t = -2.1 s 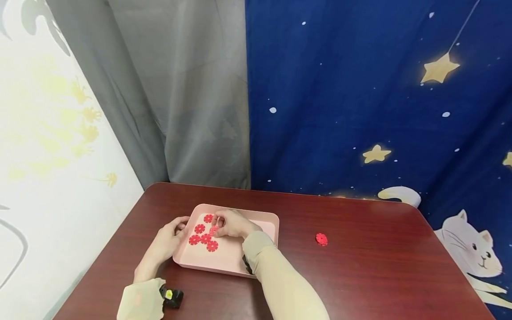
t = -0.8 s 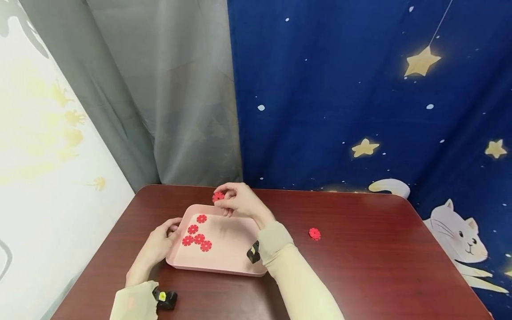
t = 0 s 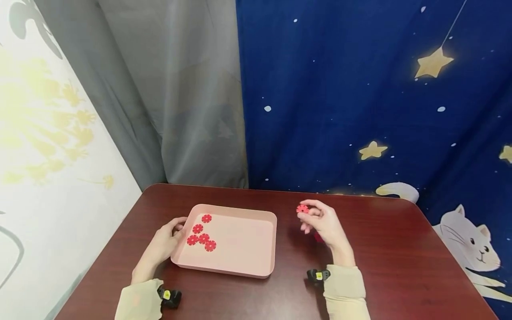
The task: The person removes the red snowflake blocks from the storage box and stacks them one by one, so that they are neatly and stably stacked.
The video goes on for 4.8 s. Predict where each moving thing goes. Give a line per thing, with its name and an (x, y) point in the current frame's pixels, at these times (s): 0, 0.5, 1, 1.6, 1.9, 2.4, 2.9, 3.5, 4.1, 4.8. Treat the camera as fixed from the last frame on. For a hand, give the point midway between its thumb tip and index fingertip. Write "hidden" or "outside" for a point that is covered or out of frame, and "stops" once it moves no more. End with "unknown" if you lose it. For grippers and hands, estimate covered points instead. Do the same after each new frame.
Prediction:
red snowflake block: (302, 209) (325, 228) (321, 234) stops
right hand: (296, 211) (319, 226) (315, 233) (313, 234) (315, 230) (316, 221) (283, 198) (230, 206) (203, 216) (199, 226)

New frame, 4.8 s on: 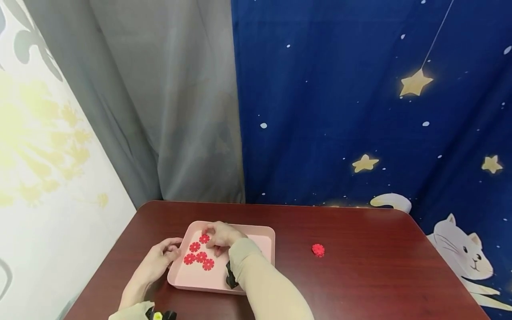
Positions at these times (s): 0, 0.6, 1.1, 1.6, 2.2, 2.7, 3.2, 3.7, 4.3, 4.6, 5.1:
red snowflake block: (204, 238) (206, 243) (206, 246) (215, 226) (273, 218) (309, 231) (323, 240) (319, 246) stops
right hand: (198, 242) (200, 246) (200, 249) (208, 230) (267, 220) (304, 233) (319, 241) (315, 245) (316, 241) (309, 236) (261, 232)

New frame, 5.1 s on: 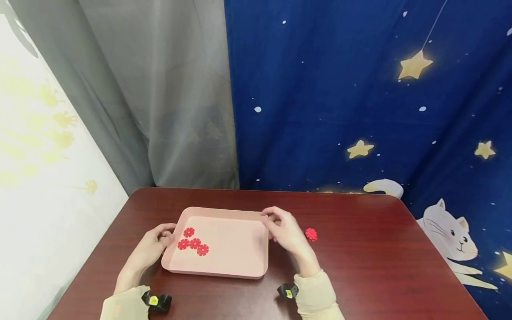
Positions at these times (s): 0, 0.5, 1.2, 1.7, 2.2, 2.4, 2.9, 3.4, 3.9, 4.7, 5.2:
red snowflake block: (189, 232) (189, 232) (189, 232) (191, 234) (192, 231) (192, 228) (207, 205) (264, 199) (307, 212) (311, 231) (311, 232)
right hand: (255, 219) (202, 221) (182, 235) (186, 236) (185, 235) (185, 230) (201, 206) (259, 201) (303, 212) (308, 231) (308, 227)

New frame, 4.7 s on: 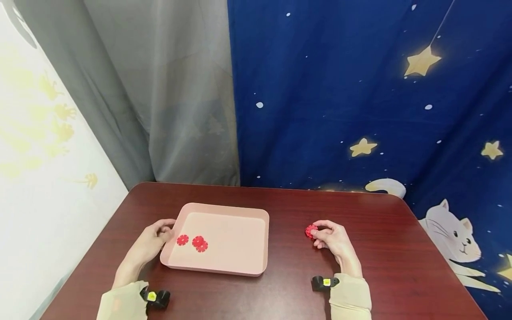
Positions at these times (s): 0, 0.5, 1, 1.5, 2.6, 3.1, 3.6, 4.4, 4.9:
red snowflake block: (198, 242) (198, 242) (198, 242) (198, 242) (198, 242) (196, 243) (196, 246) (208, 242) (231, 219)
red snowflake block: (202, 246) (202, 246) (202, 246) (202, 246) (202, 246) (198, 247) (191, 254) stops
right hand: (308, 230) (309, 226) (303, 216) (259, 216) (192, 241) (192, 249) (190, 251) (197, 238) (221, 214)

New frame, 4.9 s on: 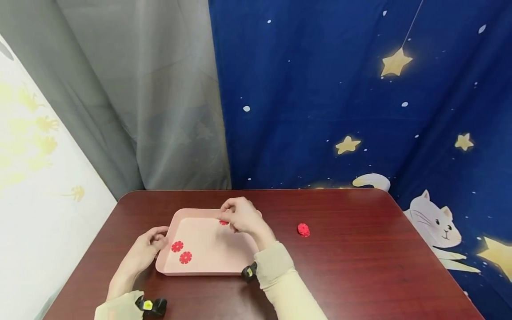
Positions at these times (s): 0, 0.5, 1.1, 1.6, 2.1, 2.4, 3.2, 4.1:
red snowflake block: (224, 221) (273, 214) (311, 221) (307, 226) (305, 228) (303, 229) hidden (303, 229)
right hand: (214, 218) (265, 207) (308, 217) (305, 226) (305, 229) (305, 229) (282, 211) (181, 242)

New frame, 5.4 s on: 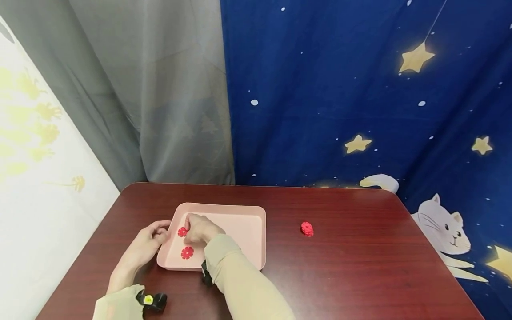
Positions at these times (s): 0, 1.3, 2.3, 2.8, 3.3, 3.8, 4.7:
red snowflake block: (182, 232) (232, 197) (311, 216) (308, 227) (308, 227) (307, 228) hidden
right hand: (181, 238) (230, 200) (310, 220) (308, 231) (308, 231) (312, 226) (278, 212)

